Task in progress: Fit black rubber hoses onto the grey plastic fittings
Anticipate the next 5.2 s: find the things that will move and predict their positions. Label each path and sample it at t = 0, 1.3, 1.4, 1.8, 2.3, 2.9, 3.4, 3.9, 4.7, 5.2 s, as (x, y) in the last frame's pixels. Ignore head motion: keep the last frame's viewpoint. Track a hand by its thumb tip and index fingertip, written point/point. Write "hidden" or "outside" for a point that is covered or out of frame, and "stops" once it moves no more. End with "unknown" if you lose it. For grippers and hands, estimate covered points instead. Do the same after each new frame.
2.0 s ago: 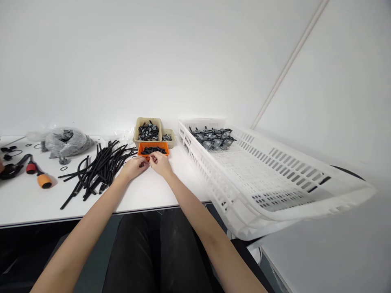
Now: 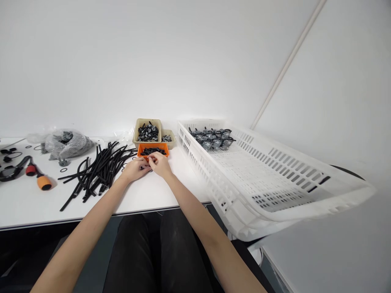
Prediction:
left hand: (150, 167)/(149, 168) (146, 159)/(146, 155) (147, 159)/(145, 154) (146, 159)/(146, 154) (146, 158)/(147, 154) (148, 159)/(149, 155) (145, 158)/(148, 153) stops

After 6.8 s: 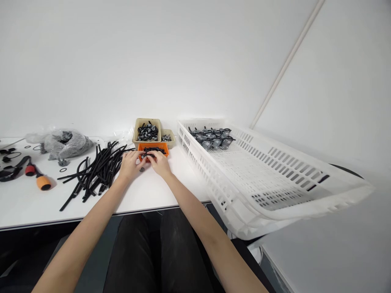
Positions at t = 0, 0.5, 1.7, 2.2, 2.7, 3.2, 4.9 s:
right hand: (149, 156)/(146, 154) (145, 158)/(146, 153) (144, 159)/(145, 158) (147, 157)/(145, 160) (147, 153)/(149, 160) (142, 154)/(147, 162) unknown

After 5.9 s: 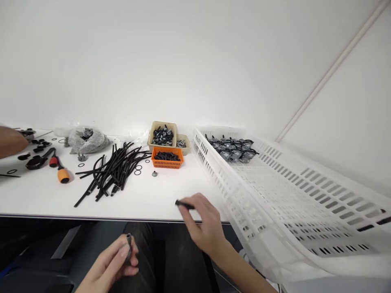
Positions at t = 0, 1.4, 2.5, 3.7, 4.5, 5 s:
short black rubber hose: (185, 205) (180, 159) hidden hidden hidden hidden
grey plastic fitting: (129, 244) (156, 171) (154, 169) (155, 164) (155, 166) (152, 167)
grey plastic fitting: (155, 173) hidden (162, 171) (160, 164) (159, 165) (158, 166)
left hand: (128, 241)/(135, 248) (163, 172)/(163, 172) (157, 171)/(160, 167) (159, 167)/(154, 165) (160, 168)/(158, 163) (160, 169)/(159, 163)
right hand: (181, 206)/(178, 204) (180, 156)/(175, 153) (164, 169)/(160, 167) (166, 163)/(167, 160) (163, 166)/(165, 160) (159, 168)/(160, 163)

